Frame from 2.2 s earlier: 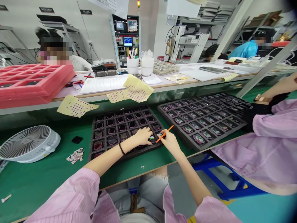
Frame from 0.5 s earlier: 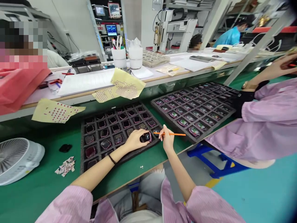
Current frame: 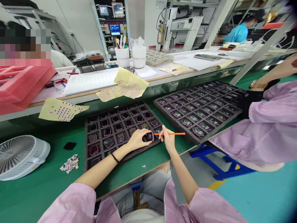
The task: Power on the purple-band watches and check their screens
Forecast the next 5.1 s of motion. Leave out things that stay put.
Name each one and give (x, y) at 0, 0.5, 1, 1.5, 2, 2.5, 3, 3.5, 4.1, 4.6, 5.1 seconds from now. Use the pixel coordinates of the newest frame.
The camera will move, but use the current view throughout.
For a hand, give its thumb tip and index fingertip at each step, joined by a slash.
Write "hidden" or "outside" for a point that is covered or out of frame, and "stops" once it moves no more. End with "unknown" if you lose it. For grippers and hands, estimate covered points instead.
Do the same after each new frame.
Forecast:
orange stick tool: (170, 134) (174, 127) (179, 127) (178, 127) (177, 126) (167, 137) (58, 161) (17, 183) (32, 178) stops
black foam tray of watches: (121, 133) (121, 133) (121, 133) (121, 133) (121, 133) (121, 133) (128, 136) (128, 139) (128, 147) stops
purple watch body: (148, 137) (159, 132) (161, 131) (162, 132) (161, 132) (152, 138) (146, 162) stops
purple watch body: hidden hidden hidden hidden hidden hidden (77, 134) (77, 134) (87, 133) (93, 121) (95, 125)
left hand: (152, 141)/(152, 132) (158, 136)/(154, 131) (160, 134)/(157, 131) (160, 134)/(156, 131) (159, 133)/(155, 132) (161, 141)/(158, 125) (83, 158)/(86, 148) (51, 171)/(63, 155) (90, 137)/(94, 129) (102, 123)/(101, 118) (104, 126)/(102, 121)
right hand: (163, 126)/(160, 136) (170, 119)/(165, 127) (179, 118)/(173, 128) (178, 118)/(173, 128) (176, 119)/(171, 128) (159, 128)/(156, 133) (114, 159)/(115, 154) (117, 178)/(126, 174) (116, 197)/(125, 191) stops

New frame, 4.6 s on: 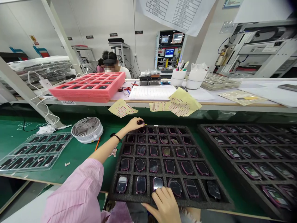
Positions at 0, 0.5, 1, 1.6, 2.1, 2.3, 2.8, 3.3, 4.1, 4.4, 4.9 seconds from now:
purple watch body: (140, 123) (141, 126) (164, 144) (167, 154) (172, 156) (173, 157) (174, 158) (151, 128) hidden hidden hidden
stack of purple watch bodies: hidden hidden hidden hidden hidden hidden hidden hidden (151, 127) (152, 127) (162, 128)
left hand: (144, 126)/(144, 122) (144, 129)/(144, 125) (161, 139)/(168, 138) (166, 153)/(170, 145) (169, 155)/(171, 149) (169, 155)/(171, 149) (172, 156)/(172, 150) (154, 128)/(153, 125) (152, 130)/(153, 127) (152, 133)/(155, 129) (159, 132)/(165, 129)
right hand: (146, 201)/(152, 201) (145, 201)/(152, 202) (170, 160)/(169, 149) (171, 163)/(168, 154) (177, 165)/(175, 155) (175, 165)/(173, 153) (172, 164)/(176, 153) (176, 159)/(174, 149) (171, 175)/(164, 169) (170, 175)/(162, 170) (170, 173)/(162, 169)

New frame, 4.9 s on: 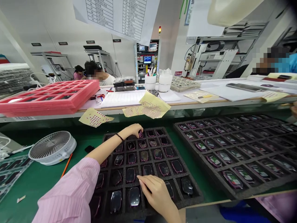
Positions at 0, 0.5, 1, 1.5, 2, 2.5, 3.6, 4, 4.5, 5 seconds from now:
stack of purple watch bodies: (140, 133) (142, 134) (129, 150) (101, 167) (103, 166) (103, 164) (101, 166) (102, 168) (103, 165) (103, 165)
left hand: (138, 138)/(143, 134) (139, 138)/(143, 135) (128, 156)/(131, 141) (89, 170)/(91, 166) (87, 168)/(89, 169) (97, 166)/(97, 167) (94, 170)/(94, 169) (93, 170)/(105, 161) (87, 174)/(87, 175) (94, 164)/(94, 164)
right hand: (142, 182)/(136, 179) (141, 180)/(134, 177) (126, 152)/(128, 144) (99, 161)/(96, 161) (104, 159)/(98, 160) (104, 159)/(100, 154) (101, 160)/(97, 154) (100, 162)/(93, 159) (105, 157)/(99, 155) (103, 159)/(100, 153)

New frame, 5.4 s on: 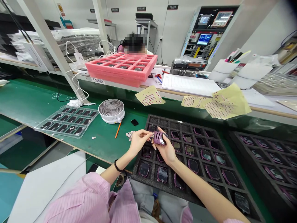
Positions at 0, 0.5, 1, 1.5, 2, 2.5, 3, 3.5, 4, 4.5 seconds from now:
stack of purple watch bodies: (159, 138) (160, 139) (162, 139) (159, 139) (160, 138) (161, 140) (159, 139) (160, 139) (164, 138) (168, 137)
left hand: (154, 134)/(153, 135) (157, 134)/(156, 135) (157, 142)/(159, 134) (137, 136)/(137, 139) (157, 136)/(156, 140) (159, 140)/(153, 145) (139, 132)/(137, 132) (143, 128)/(142, 130) (161, 135)/(161, 133) (167, 144)/(164, 133)
right hand: (162, 134)/(158, 127) (161, 136)/(160, 127) (162, 135)/(164, 126) (161, 135)/(161, 125) (162, 135)/(162, 124) (162, 138)/(161, 125) (159, 137)/(159, 126) (161, 136)/(162, 126) (164, 136)/(168, 126) (168, 135)/(170, 125)

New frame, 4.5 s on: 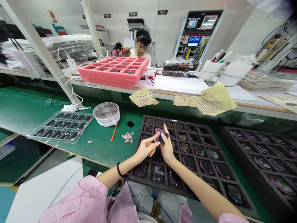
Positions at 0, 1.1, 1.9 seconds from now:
stack of purple watch bodies: (161, 136) (174, 130) (180, 131)
left hand: (160, 142)/(158, 132) (178, 136)/(180, 127) (176, 133)/(173, 124)
right hand: (161, 134)/(164, 125) (177, 131)/(174, 126) (176, 129)/(176, 128)

